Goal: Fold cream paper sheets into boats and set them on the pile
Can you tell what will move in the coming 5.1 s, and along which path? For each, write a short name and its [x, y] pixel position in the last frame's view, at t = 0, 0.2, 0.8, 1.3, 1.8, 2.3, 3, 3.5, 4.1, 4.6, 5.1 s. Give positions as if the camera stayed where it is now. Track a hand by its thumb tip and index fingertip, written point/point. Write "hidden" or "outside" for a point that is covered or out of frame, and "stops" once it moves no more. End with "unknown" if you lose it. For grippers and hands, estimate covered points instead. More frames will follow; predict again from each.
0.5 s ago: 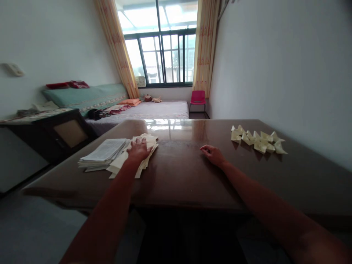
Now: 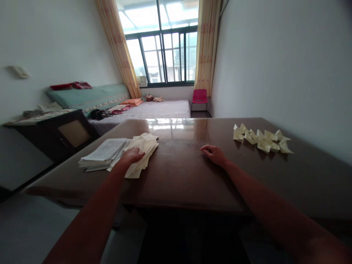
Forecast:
creased cream paper sheet: [132, 153] [132, 153] [196, 150] [194, 143] [193, 145] [192, 145] [192, 143] [193, 143] [194, 143] [194, 144] [196, 146]
right hand: [204, 151]/[201, 151] [204, 150]/[201, 150] [210, 140]/[207, 135] [203, 147]/[203, 150] [201, 146]/[200, 146] [201, 146]/[200, 147] [199, 147]/[196, 145] [195, 162]/[196, 148] [204, 152]/[201, 149] [202, 149]/[200, 144] [205, 149]/[201, 149]

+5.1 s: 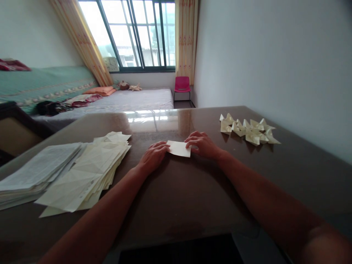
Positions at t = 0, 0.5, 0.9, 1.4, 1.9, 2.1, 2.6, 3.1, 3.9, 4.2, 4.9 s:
creased cream paper sheet: [179, 149] [180, 157] [178, 153] stops
left hand: [167, 152]/[171, 152] [171, 160]/[176, 160] [165, 165]/[173, 165] [166, 166]/[170, 163] [184, 175]/[181, 155] [183, 175]/[181, 155] [183, 173]/[181, 156] [183, 172]/[181, 156] [176, 166]/[178, 161] [175, 163]/[174, 164] [173, 159]/[170, 146]
right hand: [191, 150]/[186, 149] [193, 163]/[181, 160] [186, 154]/[184, 156] [184, 149]/[188, 151] [183, 149]/[188, 152] [183, 148]/[187, 151] [183, 147]/[187, 150] [182, 153]/[177, 146] [180, 173]/[178, 155] [178, 175]/[178, 158] [182, 157]/[180, 148]

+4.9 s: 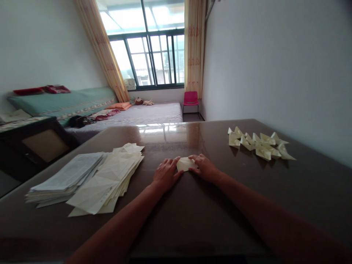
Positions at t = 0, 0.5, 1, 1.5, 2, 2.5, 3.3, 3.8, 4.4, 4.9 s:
left hand: [182, 171]/[180, 158] [180, 170]/[185, 155] [184, 175]/[184, 167] [183, 176]/[187, 173] [177, 176]/[187, 176] [176, 176]/[184, 176] [181, 177]/[189, 175] [182, 176]/[192, 173] stops
right hand: [190, 169]/[189, 160] [191, 164]/[186, 150] [198, 167]/[196, 168] [204, 173]/[195, 171] [197, 176]/[192, 177] [194, 167]/[199, 170] [194, 168]/[199, 169] [194, 168]/[199, 169] [198, 172]/[198, 175] [198, 173]/[198, 173]

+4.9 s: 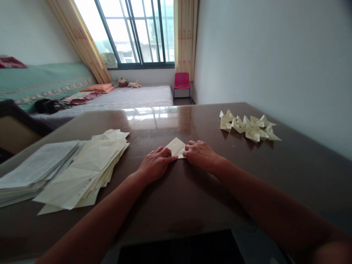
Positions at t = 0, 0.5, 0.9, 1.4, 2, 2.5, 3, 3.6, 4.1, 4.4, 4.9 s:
creased cream paper sheet: [177, 147] [175, 148] [177, 155] [177, 154] [176, 154] [176, 153] [175, 151] [175, 153] [176, 153] [177, 155] [177, 157]
left hand: [169, 161]/[179, 157] [170, 160]/[174, 154] [175, 169]/[182, 168] [173, 158]/[168, 162] [173, 157]/[169, 160] [174, 158]/[169, 157] [175, 165]/[176, 164] [172, 167]/[172, 167] [169, 164]/[172, 164] [167, 161]/[170, 160] [176, 169]/[177, 163]
right hand: [188, 158]/[188, 158] [190, 148]/[188, 150] [184, 157]/[181, 158] [184, 159]/[180, 161] [184, 164]/[180, 162] [183, 165]/[181, 165] [182, 162]/[180, 166] [188, 170]/[184, 169] [188, 162]/[184, 166] [183, 152]/[181, 149] [183, 159]/[183, 158]

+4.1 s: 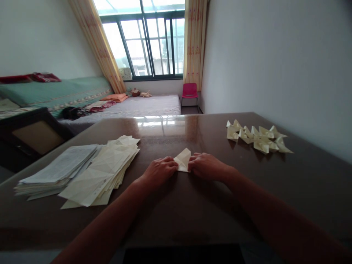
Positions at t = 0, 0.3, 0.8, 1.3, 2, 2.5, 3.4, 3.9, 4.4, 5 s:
creased cream paper sheet: [183, 160] [184, 162] [183, 164] [188, 165] [183, 159] [186, 163] stops
left hand: [176, 171]/[178, 171] [174, 167]/[177, 167] [183, 176]/[183, 170] [180, 173]/[183, 172] [180, 170]/[180, 170] [175, 163]/[179, 163] [181, 173]/[183, 164] [181, 173]/[184, 166] [181, 170]/[182, 169] [179, 161]/[180, 162]
right hand: [194, 170]/[191, 173] [190, 159]/[187, 156] [189, 167]/[189, 166] [192, 158]/[191, 159] [187, 167]/[181, 169] [188, 166]/[179, 161] [189, 175]/[182, 159] [192, 175]/[185, 163] [194, 170]/[188, 166] [192, 160]/[192, 162]

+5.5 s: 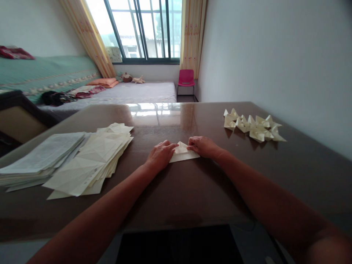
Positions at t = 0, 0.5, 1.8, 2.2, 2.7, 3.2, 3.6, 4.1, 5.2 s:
left hand: [175, 150]/[179, 145] [178, 157]/[186, 153] [173, 157]/[171, 158] [174, 150]/[176, 143] [177, 149]/[173, 150] [173, 151]/[176, 148] [176, 155]/[177, 157] [173, 147]/[173, 147] [177, 154]/[186, 149]
right hand: [188, 148]/[191, 148] [188, 147]/[189, 147] [187, 152]/[191, 148] [187, 149]/[184, 146] [179, 150]/[180, 138] [185, 147]/[184, 147] [193, 151]/[188, 153] [193, 146]/[192, 147] [193, 146]/[193, 146]

